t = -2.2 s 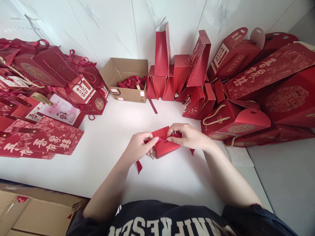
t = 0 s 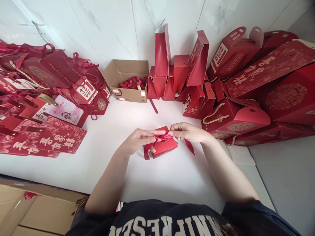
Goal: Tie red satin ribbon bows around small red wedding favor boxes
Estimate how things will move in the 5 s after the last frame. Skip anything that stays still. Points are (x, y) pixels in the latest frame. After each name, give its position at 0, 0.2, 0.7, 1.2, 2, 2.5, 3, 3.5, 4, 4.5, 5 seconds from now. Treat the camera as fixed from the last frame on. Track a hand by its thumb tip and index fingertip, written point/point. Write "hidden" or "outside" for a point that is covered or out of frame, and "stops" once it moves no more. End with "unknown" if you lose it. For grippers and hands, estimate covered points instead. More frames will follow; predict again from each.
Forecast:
small red favor box: (163, 142) (162, 144) (158, 138) (160, 136) (157, 139) (159, 141) stops
red satin ribbon: (162, 138) (162, 139) (160, 131) (161, 129) (162, 134) (162, 134) (156, 136) (157, 135) (157, 135) (157, 136) (156, 137)
left hand: (157, 139)/(161, 142) (159, 138)/(161, 141) (156, 128)/(157, 131) (156, 127)/(159, 130) (155, 134)/(157, 135) (159, 138)/(160, 134) (158, 138)/(161, 136) (158, 136)/(159, 138) (159, 137)/(152, 136) (157, 134)/(152, 136) (157, 133)/(153, 136)
right hand: (169, 134)/(176, 139) (168, 135)/(174, 140) (166, 127)/(170, 133) (167, 122)/(169, 130) (170, 132)/(170, 138) (169, 134)/(165, 134) (161, 136)/(153, 135) (161, 138)/(159, 132) (160, 132)/(159, 136) (159, 133)/(158, 136) (159, 136)/(159, 136)

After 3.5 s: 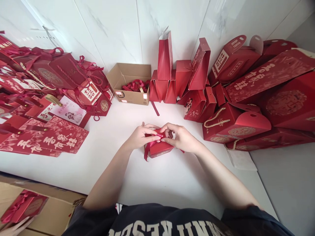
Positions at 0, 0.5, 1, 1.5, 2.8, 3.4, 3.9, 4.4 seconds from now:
left hand: (160, 138)/(161, 140) (161, 139)/(154, 138) (158, 136)/(154, 138) (159, 135)/(154, 138) (159, 140)/(161, 142) (157, 138)/(160, 141) (157, 138)/(160, 141) (157, 137)/(153, 141)
right hand: (163, 140)/(160, 134) (162, 134)/(161, 138) (161, 135)/(160, 138) (160, 138)/(160, 138) (165, 139)/(164, 139) (165, 139)/(164, 140) (162, 137)/(160, 139) (163, 140)/(163, 141)

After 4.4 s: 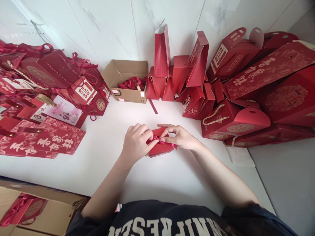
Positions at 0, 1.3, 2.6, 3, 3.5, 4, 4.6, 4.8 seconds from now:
red satin ribbon: (160, 139) (159, 139) (155, 135) (157, 136) (161, 139) stops
left hand: (155, 136)/(151, 140) (147, 144)/(146, 146) (151, 136)/(152, 137) (154, 141)/(155, 142) (152, 141)/(155, 138) (146, 142)/(155, 137) (149, 138)/(155, 138) (150, 139)/(154, 140)
right hand: (161, 140)/(161, 140) (170, 137)/(170, 137) (160, 138)/(159, 136) (164, 132)/(153, 128) (174, 154)/(173, 157) (169, 158)/(168, 160) (171, 131)/(164, 133) (168, 132)/(163, 137)

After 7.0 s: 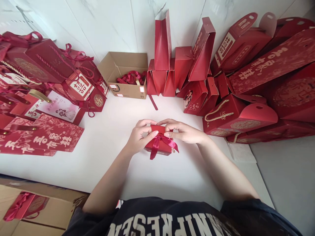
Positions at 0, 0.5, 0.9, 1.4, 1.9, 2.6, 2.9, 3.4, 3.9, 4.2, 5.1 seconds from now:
left hand: (156, 132)/(153, 140) (155, 130)/(150, 138) (154, 127)/(149, 138) (156, 129)/(150, 139) (155, 129)/(149, 138) (153, 126)/(149, 136) (151, 125)/(147, 136) (153, 127)/(150, 137) (156, 129)/(150, 138) (155, 128)/(150, 137) (153, 128)/(155, 139)
right hand: (166, 135)/(170, 140) (167, 131)/(171, 137) (168, 126)/(171, 132) (167, 137)/(169, 137) (165, 135)/(169, 137) (165, 134)/(175, 143) (173, 137)/(183, 146) (171, 125)/(168, 127) (165, 131)/(168, 138) (165, 130)/(169, 137) (168, 123)/(169, 135)

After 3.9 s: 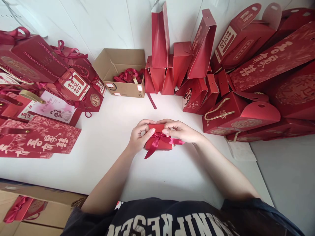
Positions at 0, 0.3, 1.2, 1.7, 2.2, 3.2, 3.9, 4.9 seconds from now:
small red favor box: (158, 137) (160, 137) (161, 138) (162, 138) (161, 138) (162, 136) (165, 140) (166, 140)
left hand: (154, 129)/(148, 138) (153, 128)/(149, 138) (152, 129)/(154, 140) (153, 128)/(154, 137) (152, 128)/(152, 138) (156, 145)/(142, 153) (151, 144)/(139, 151) (156, 143)/(149, 150)
right hand: (163, 131)/(167, 138) (164, 131)/(168, 137) (167, 124)/(168, 135) (167, 128)/(170, 135) (167, 129)/(173, 136) (166, 132)/(168, 137) (167, 129)/(176, 136) (168, 132)/(171, 136)

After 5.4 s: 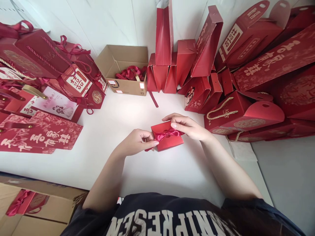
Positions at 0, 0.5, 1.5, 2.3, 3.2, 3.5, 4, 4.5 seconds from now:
small red favor box: (167, 136) (167, 136) (161, 139) (161, 139) (156, 136) (158, 137) (155, 136) (156, 138)
red satin ribbon: (166, 134) (169, 133) (167, 139) (162, 137) (157, 132) (157, 133) (157, 131) (160, 135)
left hand: (158, 143)/(151, 149) (162, 136)/(161, 135) (161, 134)/(152, 140) (156, 131)/(151, 142) (157, 134)/(148, 138) (158, 133)/(147, 137) (155, 130)/(154, 137) (157, 133)/(152, 138)
right hand: (171, 125)/(175, 132) (172, 122)/(175, 133) (166, 127)/(172, 134) (170, 119)/(166, 123) (161, 156)/(150, 157) (178, 153)/(172, 160) (153, 151)/(149, 152) (177, 159)/(173, 160)

